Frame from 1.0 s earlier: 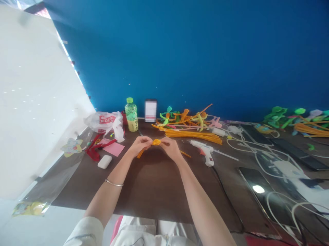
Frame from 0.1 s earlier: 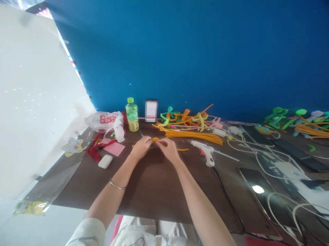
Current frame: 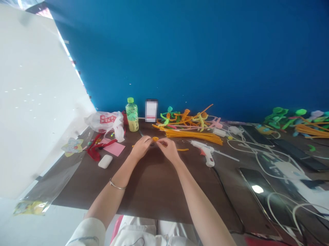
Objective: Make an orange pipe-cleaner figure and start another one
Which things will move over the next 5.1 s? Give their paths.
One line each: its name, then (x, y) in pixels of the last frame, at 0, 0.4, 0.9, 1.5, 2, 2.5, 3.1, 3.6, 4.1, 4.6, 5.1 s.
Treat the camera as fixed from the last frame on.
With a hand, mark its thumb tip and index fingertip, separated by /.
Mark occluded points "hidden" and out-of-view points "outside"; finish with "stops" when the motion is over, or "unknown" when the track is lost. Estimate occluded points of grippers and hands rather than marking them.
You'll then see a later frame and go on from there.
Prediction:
orange pipe-cleaner figure: (155, 140) (154, 137) (153, 137) (153, 138) (160, 144) (156, 140) (153, 137) (153, 138) (156, 148) (154, 141) (152, 136)
left hand: (151, 143)/(154, 142) (152, 138)/(153, 139) (151, 136)/(152, 138) (152, 138)/(153, 140) (157, 145)/(157, 147) (153, 141)/(154, 142) (151, 136)/(151, 138) (150, 139)/(151, 138) (153, 147)/(152, 149) (152, 142)/(153, 144) (150, 136)/(150, 137)

